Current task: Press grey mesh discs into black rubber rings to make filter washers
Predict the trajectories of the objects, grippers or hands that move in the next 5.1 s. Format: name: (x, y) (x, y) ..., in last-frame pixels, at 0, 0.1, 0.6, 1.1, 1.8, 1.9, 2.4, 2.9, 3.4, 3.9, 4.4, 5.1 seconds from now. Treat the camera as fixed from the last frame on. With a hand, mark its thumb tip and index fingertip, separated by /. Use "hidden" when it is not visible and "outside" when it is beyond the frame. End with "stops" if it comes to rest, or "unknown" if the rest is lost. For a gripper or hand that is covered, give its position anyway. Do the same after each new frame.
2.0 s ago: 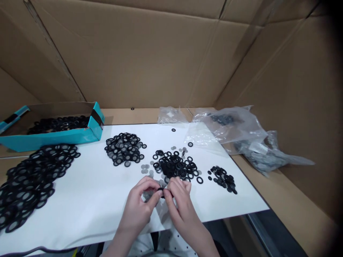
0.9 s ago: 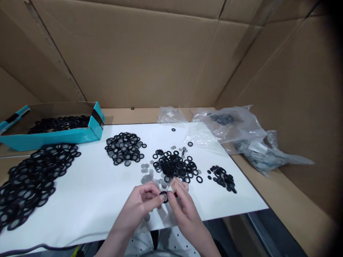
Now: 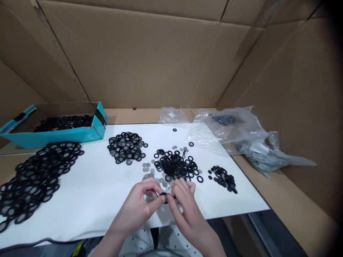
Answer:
black rubber ring with mesh: (164, 197) (164, 193) (163, 193) (161, 193) (161, 196) (161, 194) (161, 195) (161, 196) (138, 179) (121, 166) stops
black rubber ring: hidden hidden hidden hidden hidden hidden hidden hidden hidden (156, 160) (151, 177) (158, 178)
left hand: (166, 195)/(164, 199) (167, 192)/(165, 196) (166, 192)/(160, 198) (163, 191)/(160, 200) (163, 194)/(159, 202) (163, 194)/(159, 201) (163, 195)/(160, 201) (163, 194)/(160, 199) (140, 156)/(140, 149) (154, 161)/(158, 163) (151, 174)/(152, 173) (158, 176)/(158, 174)
right hand: (169, 194)/(172, 205) (169, 190)/(170, 201) (168, 191)/(173, 204) (168, 193)/(165, 196) (162, 201)/(161, 200) (163, 199)/(164, 198) (167, 197)/(169, 203) (160, 203)/(165, 195) (166, 189)/(162, 185) (170, 186)/(165, 186) (168, 177)/(169, 182) (162, 178)/(163, 178)

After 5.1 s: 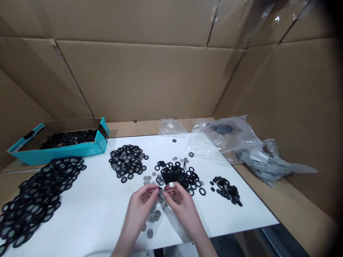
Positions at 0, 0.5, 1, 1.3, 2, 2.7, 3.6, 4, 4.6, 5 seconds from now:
black rubber ring: (160, 191) (159, 195) (160, 197) (161, 199) (159, 201) (156, 201) (156, 201) (156, 198) (158, 195) (160, 201)
left hand: (160, 190)/(160, 188) (162, 196)/(157, 189) (160, 195)/(156, 194) (162, 198)/(157, 196) (160, 199)/(152, 201) (158, 199)/(154, 193) (156, 199)/(151, 191) (157, 194)/(155, 189) (159, 191)/(154, 189) (166, 200)/(156, 192)
right hand: (164, 192)/(165, 192) (164, 192)/(167, 200) (164, 196)/(163, 201) (166, 194)/(166, 200) (163, 196)/(163, 201) (161, 202)/(160, 196) (160, 200)/(160, 207) (161, 203)/(160, 194) (162, 198)/(163, 205) (163, 195)/(167, 203)

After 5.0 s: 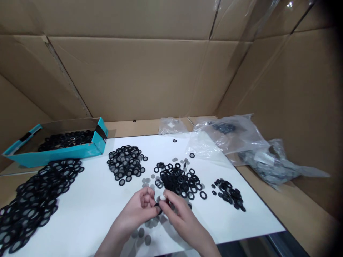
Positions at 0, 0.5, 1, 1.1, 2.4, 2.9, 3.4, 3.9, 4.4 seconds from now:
black rubber ring: (158, 208) (158, 211) (157, 206) (145, 190) hidden hidden hidden hidden hidden
black rubber ring: hidden hidden hidden hidden (162, 190) (163, 197) stops
left hand: (164, 208)/(153, 198) (163, 212)/(153, 201) (158, 204)/(152, 198) (146, 189)/(142, 186) (163, 191)/(161, 189) (166, 199)/(158, 192) (163, 197)/(158, 188) (166, 200)/(162, 190) (164, 198)/(161, 189)
right hand: (162, 201)/(165, 209) (162, 211)/(162, 210) (158, 217)/(164, 207) (161, 212)/(163, 205) (168, 191)/(170, 189) (167, 194)/(171, 204) (168, 196)/(172, 207) (170, 198)/(174, 210) (168, 203)/(171, 213)

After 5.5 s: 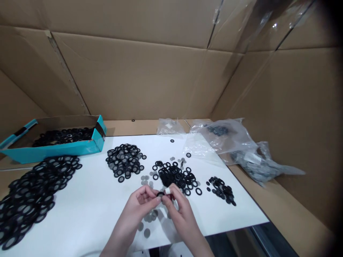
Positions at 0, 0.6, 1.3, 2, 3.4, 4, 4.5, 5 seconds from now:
black rubber ring: (160, 196) (158, 219) outside outside hidden hidden hidden hidden
black rubber ring: hidden hidden hidden hidden (158, 179) (162, 185) (160, 186) (158, 188)
left hand: (161, 196)/(153, 199) (160, 219)/(154, 208) outside unknown
right hand: (164, 195)/(167, 203) (164, 222)/(168, 228) outside outside (166, 191)/(165, 197) (167, 188)/(168, 185) (166, 190)/(166, 189) (164, 190)/(163, 191)

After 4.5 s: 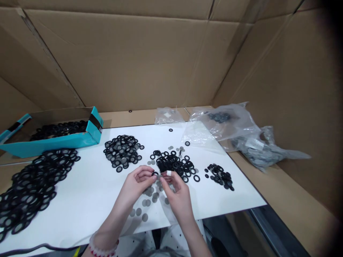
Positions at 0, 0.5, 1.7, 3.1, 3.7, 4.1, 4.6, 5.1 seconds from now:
black rubber ring: (156, 175) (154, 177) (152, 183) (151, 189) (154, 194) (153, 192) (149, 195) (150, 199)
left hand: (157, 176)/(153, 171) (157, 179)/(153, 174) (153, 183)/(149, 179) (151, 188)/(148, 183) (156, 192)/(149, 188) (157, 190)/(149, 185) (154, 196)/(148, 187) (152, 200)/(147, 189)
right hand: (162, 178)/(161, 177) (160, 178)/(159, 179) (156, 187)/(162, 195) (154, 192)/(154, 196) (158, 189)/(163, 201) (158, 188)/(162, 200) (153, 194)/(158, 206) (154, 201)/(155, 209)

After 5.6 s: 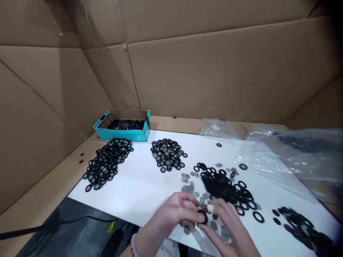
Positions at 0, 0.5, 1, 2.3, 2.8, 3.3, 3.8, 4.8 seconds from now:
black rubber ring: (202, 217) (202, 216) (162, 148) hidden hidden hidden hidden hidden
pile of black mesh filter washers: (168, 154) (168, 154) (168, 154) (163, 150) (162, 151) (157, 150) (155, 150) (153, 152)
left hand: (205, 221)/(199, 207) (206, 219)/(197, 205) (166, 151)/(167, 146) (177, 154)/(178, 151) (182, 160)/(181, 148) (174, 156)/(175, 154) (169, 154)/(170, 149) (175, 162)/(179, 155)
right hand: (202, 222)/(202, 214) (201, 218)/(201, 208) (218, 223)/(222, 207) (234, 228)/(230, 231) (189, 159)/(185, 160) (163, 138)/(164, 136) (158, 133)/(157, 132) (224, 223)/(214, 207)

